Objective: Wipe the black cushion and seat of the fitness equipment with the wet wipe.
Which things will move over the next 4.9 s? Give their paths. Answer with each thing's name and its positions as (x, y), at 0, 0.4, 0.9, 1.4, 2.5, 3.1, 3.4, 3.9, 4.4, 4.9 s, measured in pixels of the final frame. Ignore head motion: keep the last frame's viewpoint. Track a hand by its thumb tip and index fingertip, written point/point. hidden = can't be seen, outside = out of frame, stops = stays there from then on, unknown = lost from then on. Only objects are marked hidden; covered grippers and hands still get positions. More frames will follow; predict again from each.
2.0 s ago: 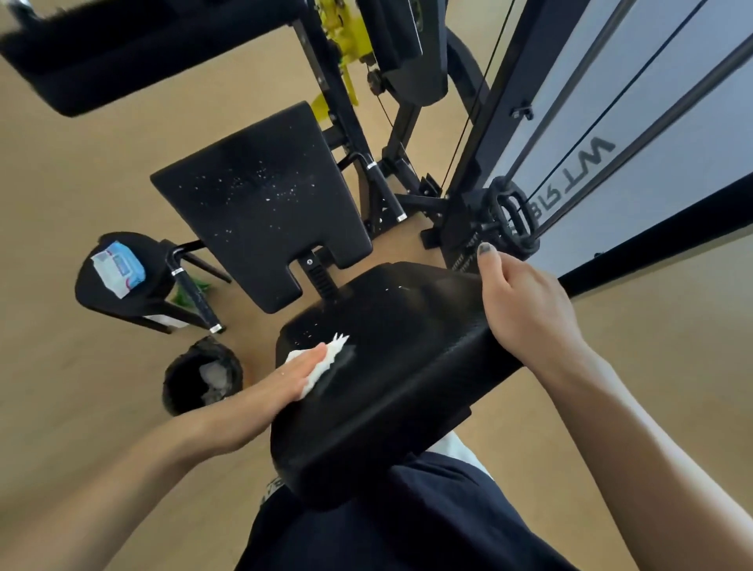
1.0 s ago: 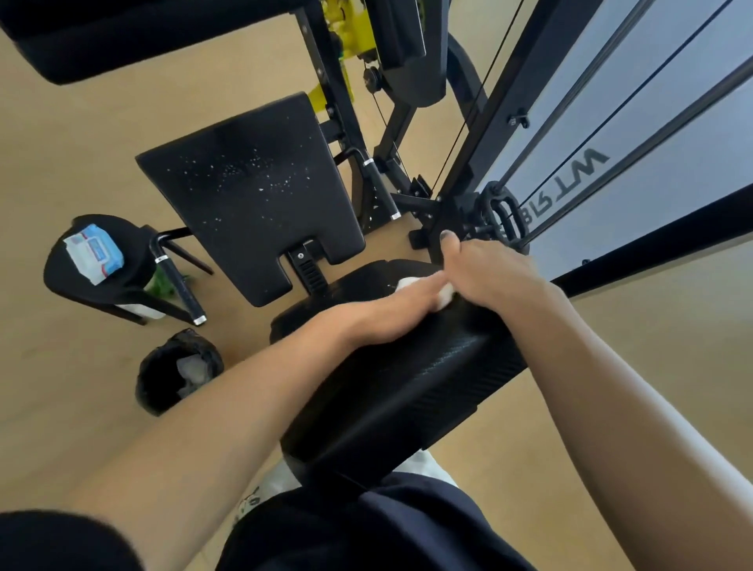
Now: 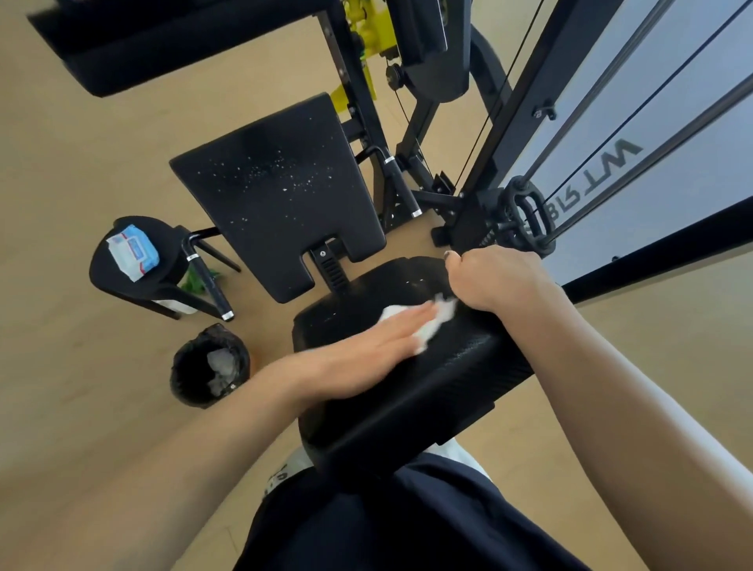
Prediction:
white wet wipe: (420, 321) (338, 320) (355, 297) (333, 316) (289, 327) (303, 331) (301, 317) (367, 279) (326, 321) (323, 325)
left hand: (413, 339)/(433, 301) (356, 320)/(361, 307) (371, 293)/(369, 288) (339, 318)/(345, 307) (316, 340)/(335, 326) (260, 357)/(270, 351) (279, 337)/(313, 337) (299, 320)/(308, 340) (278, 321)/(294, 337) (278, 316)/(295, 336)
right hand: (453, 243)/(467, 268) (457, 236)/(467, 263) (459, 240)/(466, 264) (432, 255)/(436, 262) (299, 332)/(293, 333) (275, 364)/(287, 364) (286, 335)/(302, 349) (369, 269)/(373, 277) (324, 335)/(316, 338) (325, 337)/(318, 340)

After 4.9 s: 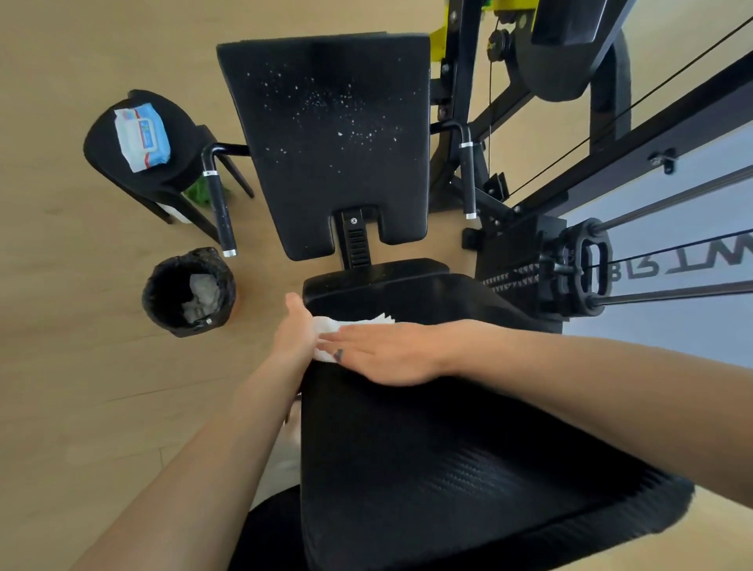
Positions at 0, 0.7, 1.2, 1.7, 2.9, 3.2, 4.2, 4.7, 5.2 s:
white wet wipe: (347, 331) (475, 303) (463, 301) (485, 293) (357, 315) (404, 301) (399, 265) (414, 263) (366, 274)
left hand: (294, 294)/(303, 318) (352, 276)/(335, 290) (391, 284)/(386, 304) (397, 292)/(391, 305) (304, 332)/(316, 338) (306, 316)/(308, 319) (307, 294)/(308, 285) stops
right hand: (347, 351)/(333, 343) (481, 307)/(466, 321) (492, 303)/(470, 316) (503, 289)/(483, 300) (352, 334)/(347, 331) (390, 308)/(391, 309) (381, 267)/(380, 276) (405, 266)/(407, 275) (361, 280)/(357, 282)

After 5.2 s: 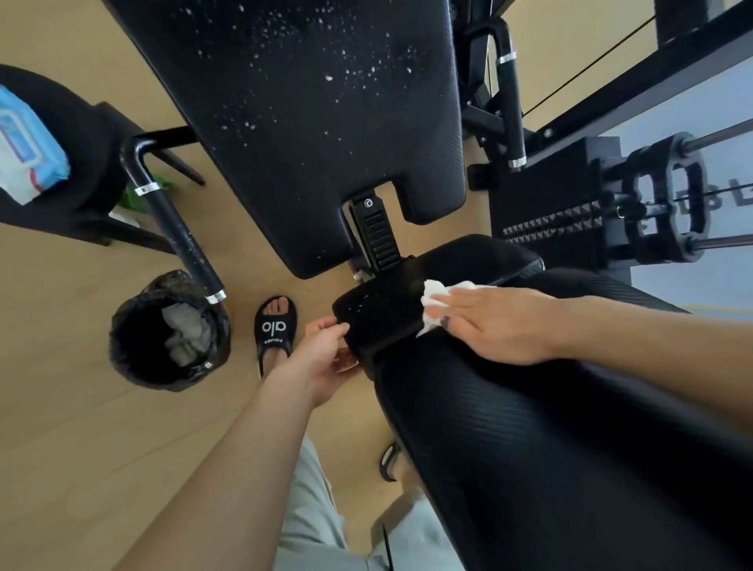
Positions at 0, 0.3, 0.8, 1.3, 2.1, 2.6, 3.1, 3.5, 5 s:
white wet wipe: (442, 301) (346, 307) (451, 255) (493, 259) (422, 329) (483, 244) (390, 265) (338, 314) (149, 178)
left hand: (350, 333)/(346, 322) (349, 351)/(354, 346) (348, 320)/(363, 323) (344, 320)/(354, 321) (340, 317)/(333, 311) (341, 318)/(332, 310) (342, 319)/(340, 311) (254, 287)/(266, 296) (150, 145)/(160, 139)
right hand: (444, 317)/(426, 311) (344, 312)/(344, 316) (441, 267)/(436, 272) (493, 265)/(482, 265) (427, 343)/(413, 341) (487, 236)/(492, 243) (356, 284)/(365, 295) (342, 275)/(333, 288) (142, 203)/(168, 183)

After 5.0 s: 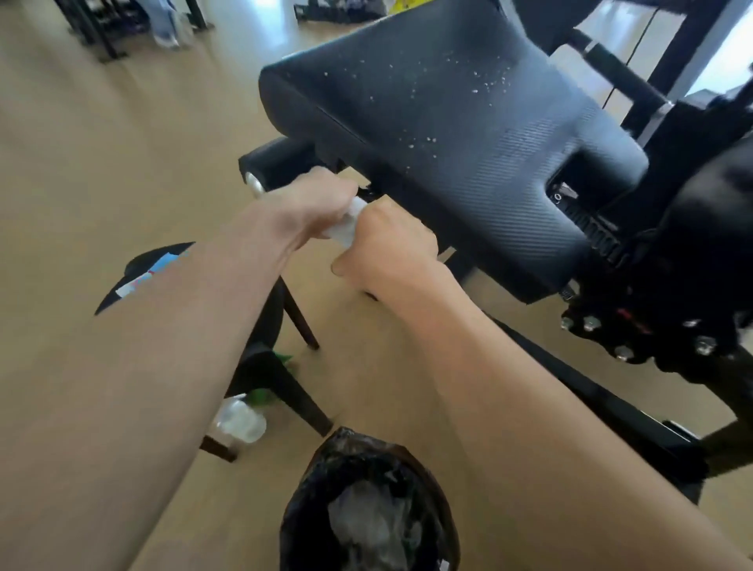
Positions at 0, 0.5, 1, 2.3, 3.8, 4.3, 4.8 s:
white wet wipe: (349, 223) (360, 232) (362, 237) (454, 315) (436, 155) (428, 174) (504, 237)
right hand: (345, 258)/(366, 226) (389, 261)/(392, 236) (341, 261)/(361, 244) (455, 327)/(474, 323) (406, 172)/(409, 133) (413, 221)/(400, 181) (498, 287)/(482, 242)

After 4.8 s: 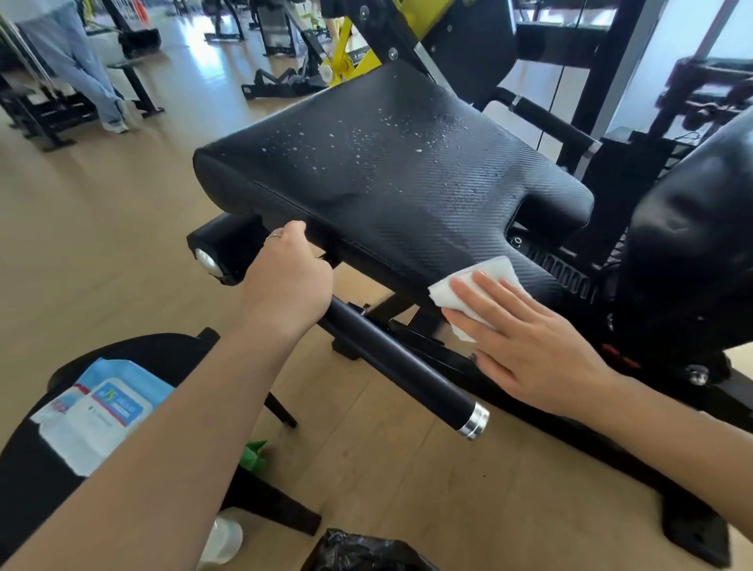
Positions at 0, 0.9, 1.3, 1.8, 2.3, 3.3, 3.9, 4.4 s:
white wet wipe: (475, 293) (497, 257) (522, 285) (425, 265) (289, 193) (408, 159) (370, 182) (437, 224)
left hand: (303, 255)/(294, 212) (306, 256)/(300, 243) (306, 254)/(303, 244) (309, 251)/(309, 217) (302, 250)/(272, 230) (343, 208)/(295, 229) (340, 211)/(306, 238) (340, 206)/(305, 243)
right hand: (478, 347)/(453, 301) (474, 254)/(481, 217) (518, 281)/(526, 256) (413, 309)/(400, 262) (301, 219)/(276, 206) (396, 161)/(397, 141) (364, 209)/(355, 184) (420, 256)/(429, 228)

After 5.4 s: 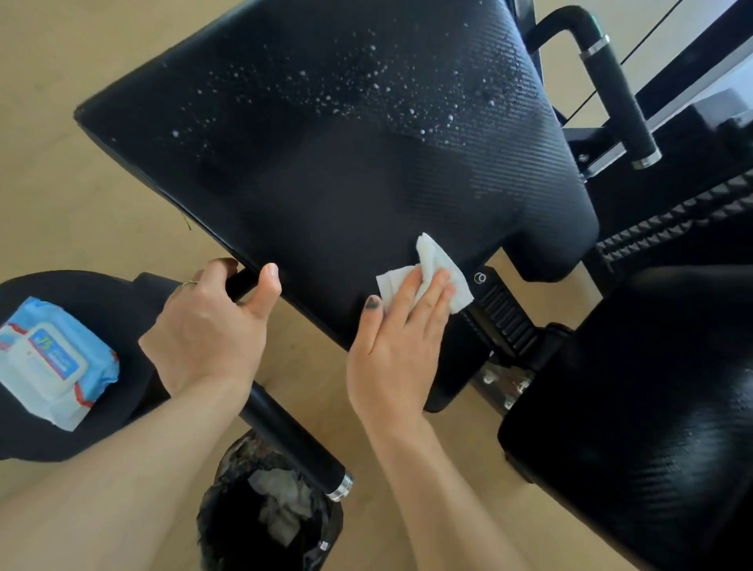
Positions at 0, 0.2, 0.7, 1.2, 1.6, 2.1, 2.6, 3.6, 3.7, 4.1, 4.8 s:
white wet wipe: (424, 280) (485, 203) (382, 103) (200, 163) (186, 185) (271, 74) (345, 61) (486, 118) (524, 90) (503, 160) (549, 210)
left hand: (265, 260)/(233, 284) (263, 261)/(234, 283) (266, 261)/(237, 273) (264, 253)/(237, 275) (266, 258)/(238, 285) (265, 255)/(240, 275) (272, 282)/(219, 276) (368, 215)/(326, 190) (390, 197)/(355, 168) (436, 194)/(388, 122) (443, 204)/(383, 126)
right hand: (380, 302)/(425, 273) (461, 207)/(496, 198) (370, 126)/(387, 75) (224, 211)/(183, 177) (210, 234)/(173, 198) (273, 113)/(260, 54) (349, 86)/(336, 39) (483, 143)/(485, 102) (511, 103)/(531, 71) (481, 180)/(489, 142) (508, 203)/(534, 196)

